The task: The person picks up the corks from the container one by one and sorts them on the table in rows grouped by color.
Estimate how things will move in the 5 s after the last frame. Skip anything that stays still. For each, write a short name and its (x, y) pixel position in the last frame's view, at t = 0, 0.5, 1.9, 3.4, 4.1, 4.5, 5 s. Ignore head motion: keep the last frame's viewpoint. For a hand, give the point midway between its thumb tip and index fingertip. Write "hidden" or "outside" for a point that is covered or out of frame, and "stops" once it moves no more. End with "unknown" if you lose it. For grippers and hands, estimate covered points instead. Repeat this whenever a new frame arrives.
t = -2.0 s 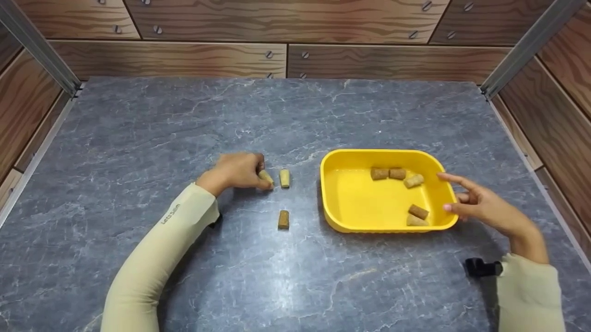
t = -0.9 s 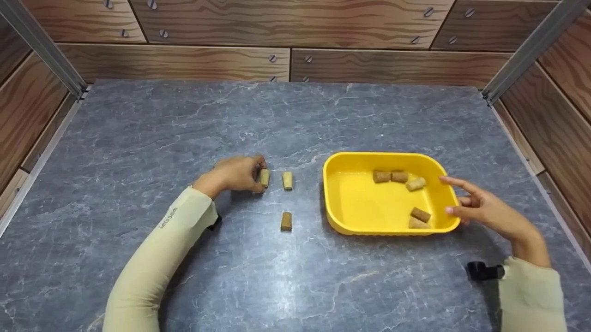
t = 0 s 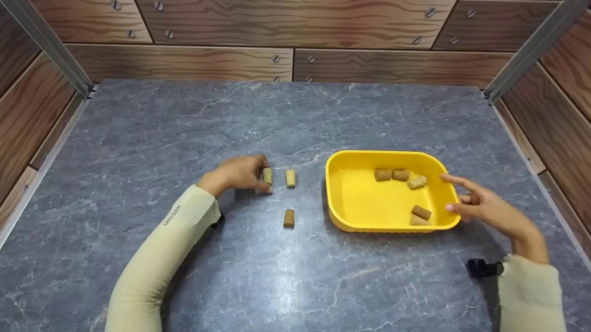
left hand: (279, 185) (285, 161) (434, 167) (418, 218) (428, 226) (428, 226) (425, 218)

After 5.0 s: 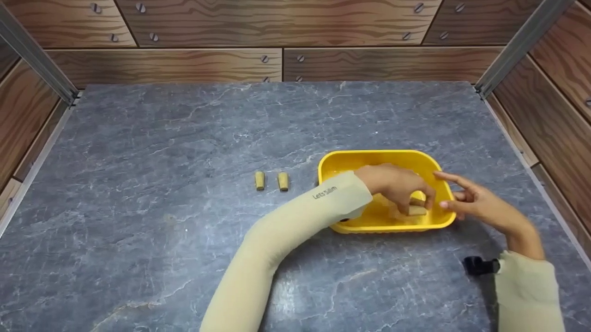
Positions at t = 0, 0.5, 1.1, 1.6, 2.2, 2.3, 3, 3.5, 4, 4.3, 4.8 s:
light tan cork: (416, 210) (396, 193) (343, 172) (301, 173) (262, 196) (257, 197) (244, 201) stops
left hand: (420, 216) (400, 200) (352, 178) (309, 179) (271, 199) (268, 200) (256, 205) (257, 208) (254, 210) (254, 209) (252, 202)

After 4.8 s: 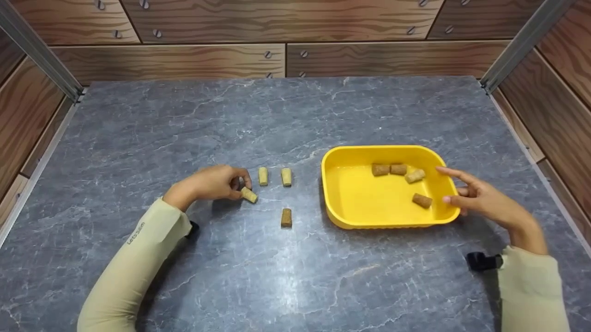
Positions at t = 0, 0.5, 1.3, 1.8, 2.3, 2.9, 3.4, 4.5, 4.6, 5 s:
light tan cork: (248, 195) (247, 192) (249, 191) (247, 189) (244, 175) stops
left hand: (256, 198) (256, 195) (258, 196) (259, 195) (254, 182) (252, 182) (267, 153) (374, 135) (384, 137) (421, 148)

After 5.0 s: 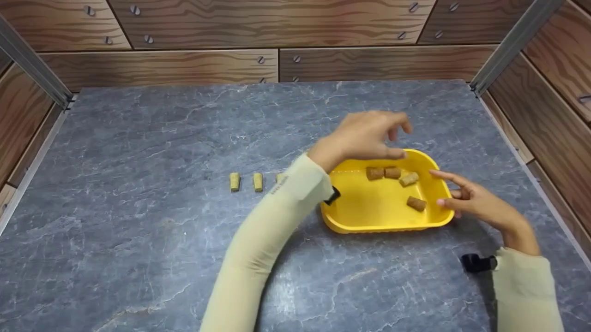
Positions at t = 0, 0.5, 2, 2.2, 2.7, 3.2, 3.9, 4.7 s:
dark brown cork: (416, 204) (416, 204) (417, 204) (415, 204) (408, 202) (410, 197) (400, 176) (308, 175)
left hand: (414, 151) (425, 184) (420, 206) (423, 207) (422, 206) (419, 200) (409, 180) (318, 180)

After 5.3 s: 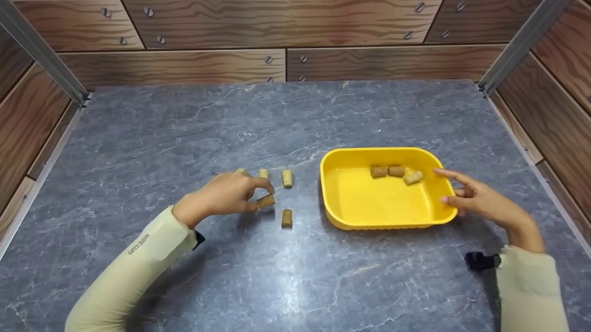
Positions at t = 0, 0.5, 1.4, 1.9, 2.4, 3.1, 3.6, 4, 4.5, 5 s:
dark brown cork: (265, 201) (260, 215) stops
left hand: (276, 205) (270, 219) (273, 219) (275, 218) (272, 217) (273, 220) (299, 190) (339, 168) (378, 155) (410, 150)

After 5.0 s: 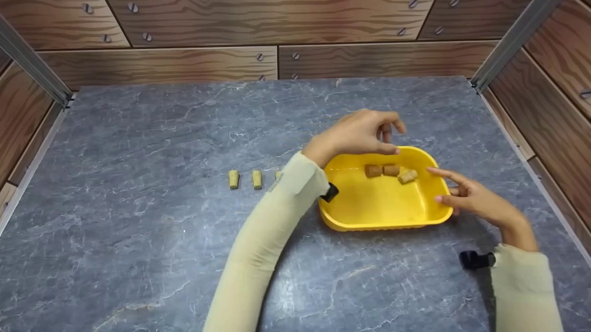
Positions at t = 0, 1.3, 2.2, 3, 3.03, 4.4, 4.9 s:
dark brown cork: (373, 171) hidden hidden hidden hidden (377, 173) (394, 168)
left hand: (405, 150) (391, 172) (386, 174) (380, 173) (380, 173) (376, 181) (398, 178)

